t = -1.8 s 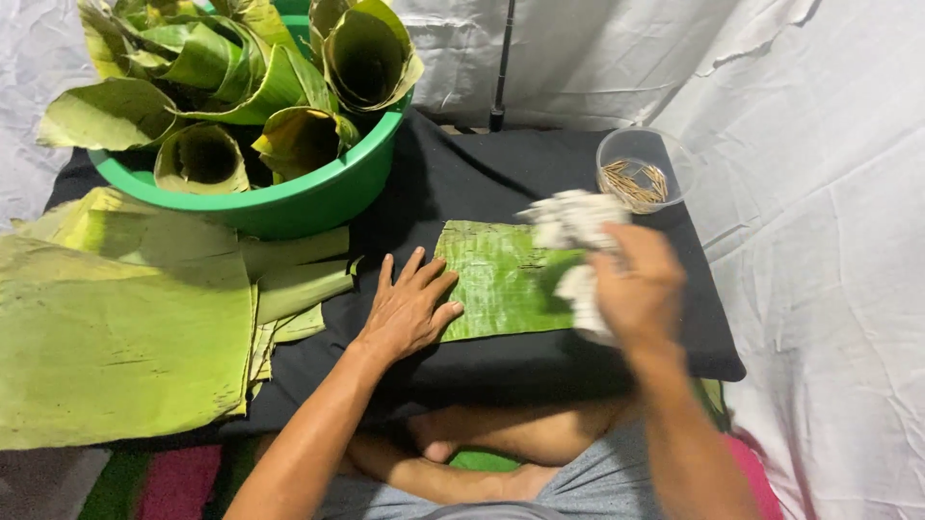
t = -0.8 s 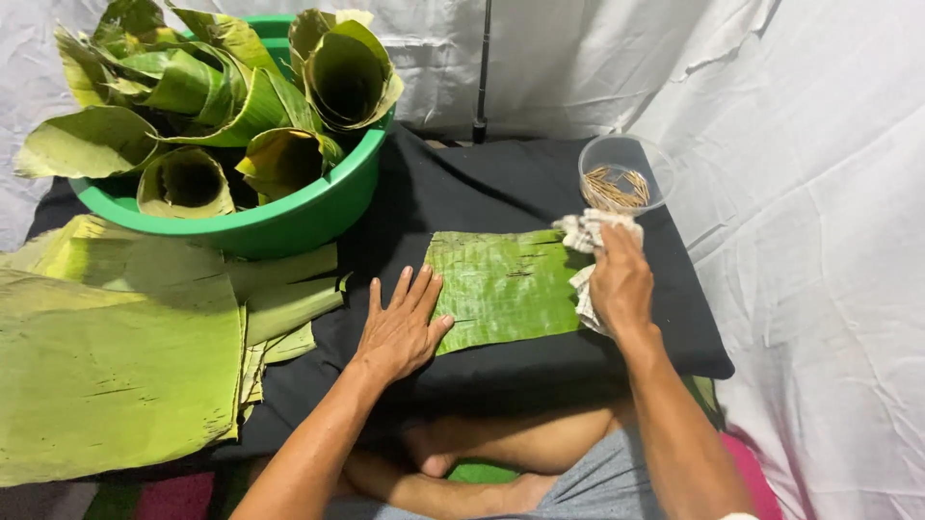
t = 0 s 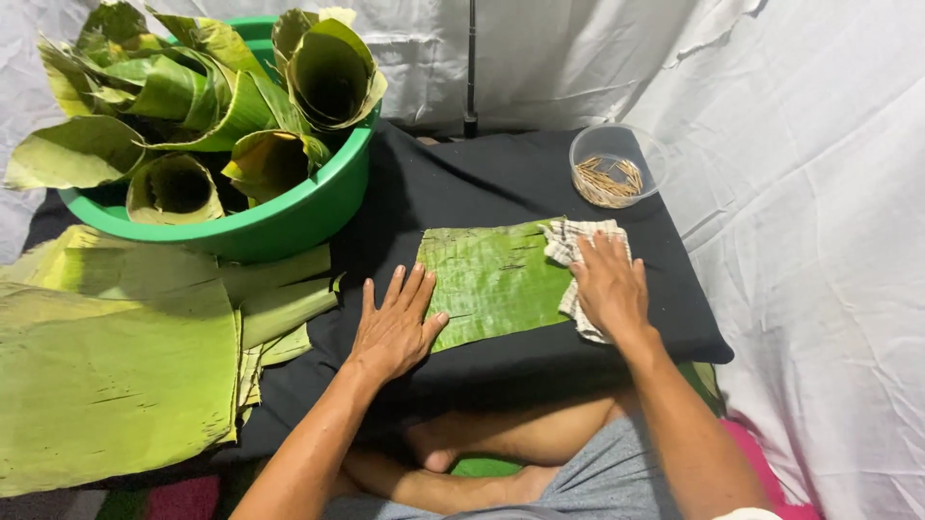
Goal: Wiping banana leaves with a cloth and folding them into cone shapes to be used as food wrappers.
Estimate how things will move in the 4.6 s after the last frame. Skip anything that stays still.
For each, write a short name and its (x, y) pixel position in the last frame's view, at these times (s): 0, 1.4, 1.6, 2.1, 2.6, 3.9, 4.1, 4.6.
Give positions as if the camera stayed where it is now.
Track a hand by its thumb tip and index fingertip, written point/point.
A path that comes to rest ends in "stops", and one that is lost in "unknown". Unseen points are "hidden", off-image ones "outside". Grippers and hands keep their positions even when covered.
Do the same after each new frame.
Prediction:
white checkered cloth: (588, 270) (629, 281) (629, 281) (629, 281) (629, 281) (609, 265) (631, 260) (457, 296)
small split banana leaf: (499, 282) (492, 268) (493, 264) (489, 276) (478, 303) (485, 299) (479, 303) (467, 293)
left hand: (443, 316)/(428, 277) (431, 327)/(425, 282) (416, 296)/(383, 241) (431, 182)/(447, 176) (448, 279)/(437, 244) (396, 273)/(379, 250) (396, 285)/(386, 249) (386, 291)/(372, 264)
right hand: (575, 267)/(583, 241) (529, 224)/(526, 216) (534, 223)/(528, 214) (541, 306)/(542, 291) (551, 326)/(560, 304) (596, 278)/(611, 255) (644, 257)/(654, 241) (473, 292)/(468, 271)

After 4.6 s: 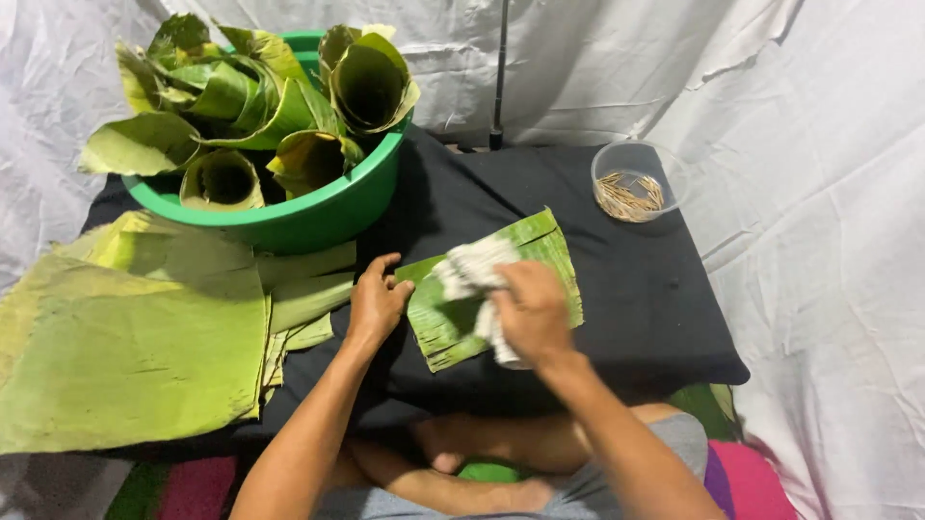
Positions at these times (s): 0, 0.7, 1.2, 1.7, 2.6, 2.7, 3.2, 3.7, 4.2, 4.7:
white checkered cloth: (484, 289) (587, 265) (626, 282) (626, 282) (659, 253) (615, 256) (538, 272) (649, 267) (663, 285) (663, 285)
small split banana leaf: (488, 293) (487, 290) (498, 273) (506, 290) (516, 293) (516, 293) (516, 293) (516, 293) (509, 291) (503, 300)
left hand: (411, 286)/(399, 260) (408, 287)/(402, 265) (420, 246)/(429, 230) (433, 323)/(438, 326) (442, 330)/(438, 310) (450, 329)/(449, 299) (464, 328)/(450, 294) (460, 328)/(447, 294) (500, 309)/(490, 277) (495, 298)/(488, 272)
right hand: (495, 292)/(493, 271) (584, 263)/(584, 238) (572, 226)/(563, 217) (566, 336)/(564, 312) (686, 241)/(689, 231) (636, 242)/(634, 241) (516, 295)/(525, 261) (643, 267)/(648, 241) (554, 265)/(571, 234) (568, 294)/(540, 273)

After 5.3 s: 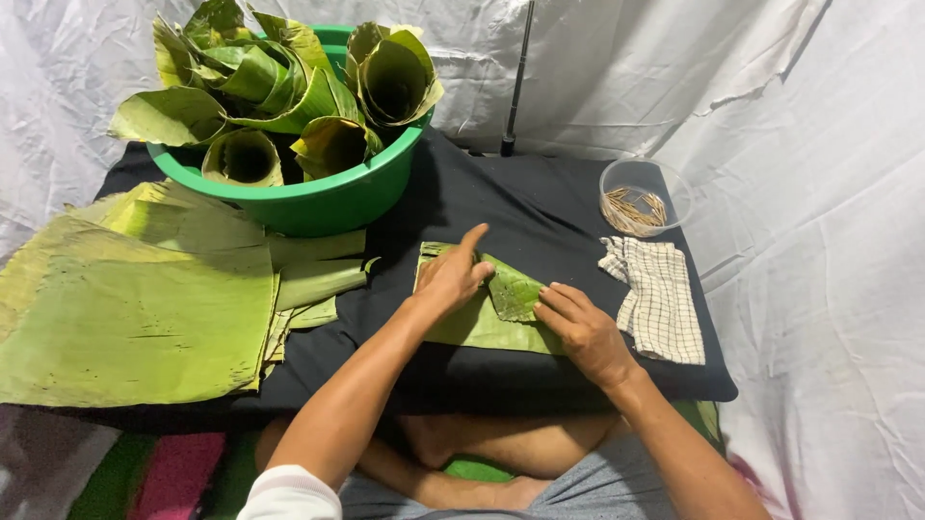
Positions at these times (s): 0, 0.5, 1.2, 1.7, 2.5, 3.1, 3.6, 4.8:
small split banana leaf: (500, 303) (507, 306) (505, 321) (508, 334) (512, 279) (533, 260) (519, 287) (497, 311)
left hand: (485, 267)/(481, 228) (485, 278)/(491, 261) (482, 304)/(487, 274) (486, 330)/(501, 306) (502, 298)/(502, 272) (523, 322)/(513, 277) (498, 288)/(447, 215) (499, 298)/(485, 310)
right hand: (552, 311)/(535, 305) (571, 331)/(577, 282) (571, 321)/(563, 320) (568, 352)/(564, 351) (534, 366)/(547, 307) (528, 316)/(542, 281) (522, 339)/(526, 307) (516, 314)/(498, 300)

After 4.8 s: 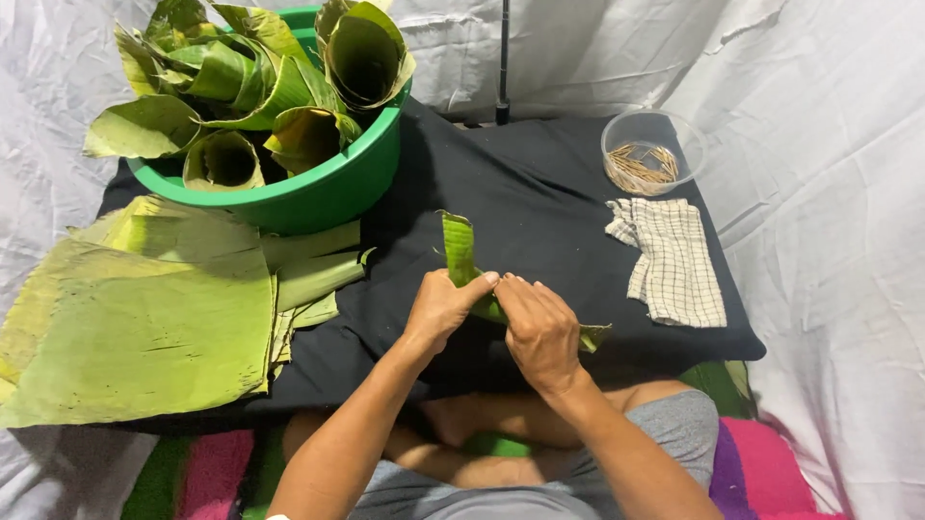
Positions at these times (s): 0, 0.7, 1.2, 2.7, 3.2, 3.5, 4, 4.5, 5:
left hand: (496, 276)/(485, 290) (475, 252)/(470, 274) (473, 263)/(463, 265) (471, 286)/(472, 269) (461, 253)/(463, 266) (479, 269)/(466, 263) (483, 283)/(474, 279) (474, 280)/(462, 278) (467, 271)/(458, 274)
right hand: (513, 293)/(492, 279) (522, 288)/(507, 284) (499, 314)/(524, 265) (532, 304)/(527, 281) (530, 304)/(518, 290) (530, 306)/(515, 295) (523, 308)/(510, 302) (529, 305)/(513, 299) (523, 325)/(511, 314)

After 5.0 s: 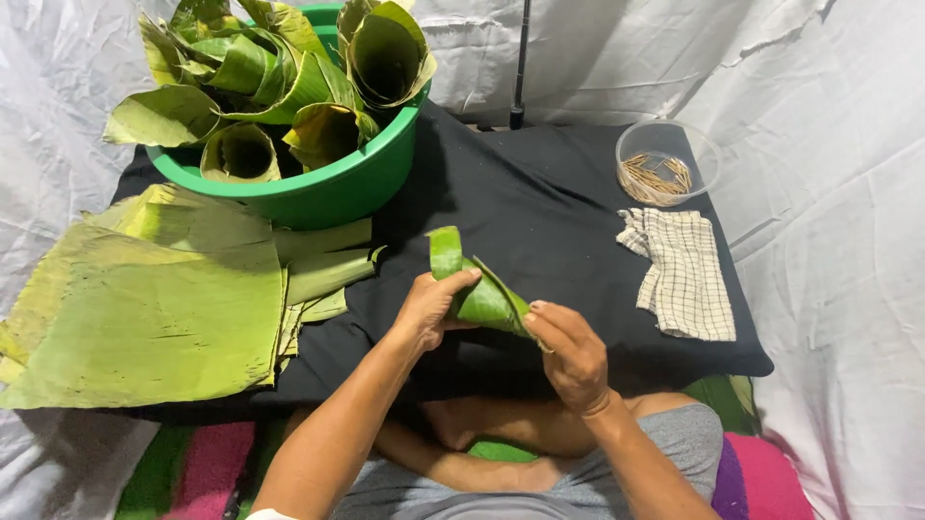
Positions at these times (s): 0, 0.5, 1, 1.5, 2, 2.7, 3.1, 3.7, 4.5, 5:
small split banana leaf: (484, 295) (480, 293) (500, 278) (529, 271) (511, 266) (537, 284) (543, 287) (547, 287) (550, 290) (516, 265)
large pale green banana leaf: (156, 322) (156, 322) (156, 322) (156, 322) (156, 322) (156, 322) (154, 312) (113, 304) (158, 286) (82, 286)
narrow curled banana leaf: (328, 267) (328, 267) (328, 267) (328, 267) (328, 267) (328, 267) (328, 267) (252, 240) (190, 297) (190, 297)
left hand: (480, 273)/(469, 276) (486, 268)/(470, 277) (481, 269)/(469, 259) (427, 275)/(456, 266) (467, 295)/(460, 279) (327, 326)/(272, 279) (321, 316)/(267, 272) (205, 280)/(210, 237) (287, 313)/(282, 263) (138, 291)/(119, 251)
right hand: (535, 328)/(524, 316) (518, 337)/(506, 328) (549, 297)/(551, 289) (608, 284)/(613, 274) (623, 281)/(597, 259) (585, 291)/(586, 270) (590, 291)/(593, 263) (592, 294)/(595, 268) (593, 296)/(595, 269) (570, 274)/(550, 261)

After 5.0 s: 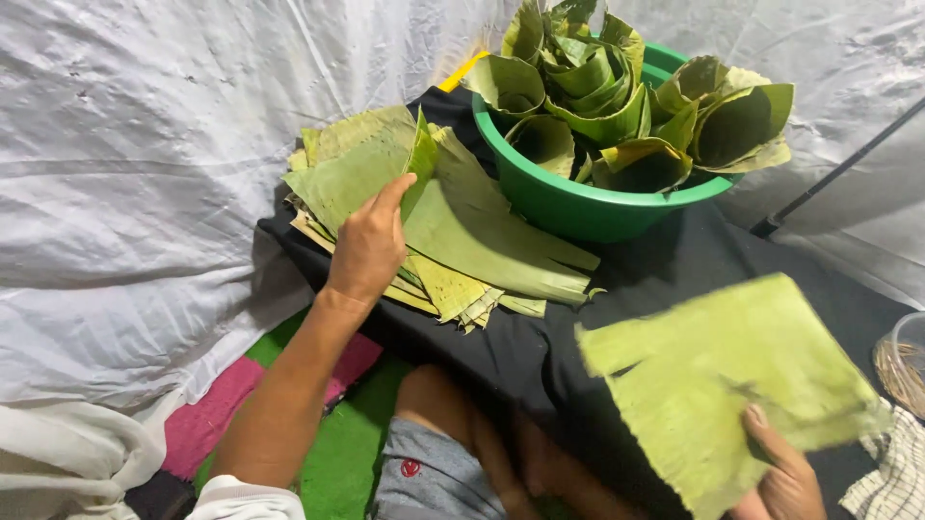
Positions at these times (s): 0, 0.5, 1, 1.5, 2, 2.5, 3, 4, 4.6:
white checkered cloth: (896, 474) (896, 474) (896, 474) (896, 474) (896, 474) (896, 474) (896, 474) outside (624, 361)
small split banana leaf: (726, 384) (521, 265) (509, 261) (554, 278) stops
large pale green banana leaf: (369, 188) (376, 172) (388, 197) (415, 210) (427, 211) (440, 221) (466, 250) (708, 409) (711, 407)
left hand: (396, 212)/(407, 176) (390, 173)/(422, 150) (434, 256)/(466, 217) (470, 276)/(478, 252) (488, 274)/(486, 248) (388, 195)/(363, 162) (386, 219)/(364, 184) (592, 374)/(608, 339) (588, 374)/(598, 337)
right hand: (751, 420)/(728, 391) (528, 262)/(521, 267) (527, 330)/(542, 298) (527, 329)/(526, 309) (510, 258)/(509, 267) (497, 268)/(500, 271) (566, 297)/(567, 295) outside (606, 351)/(624, 322)

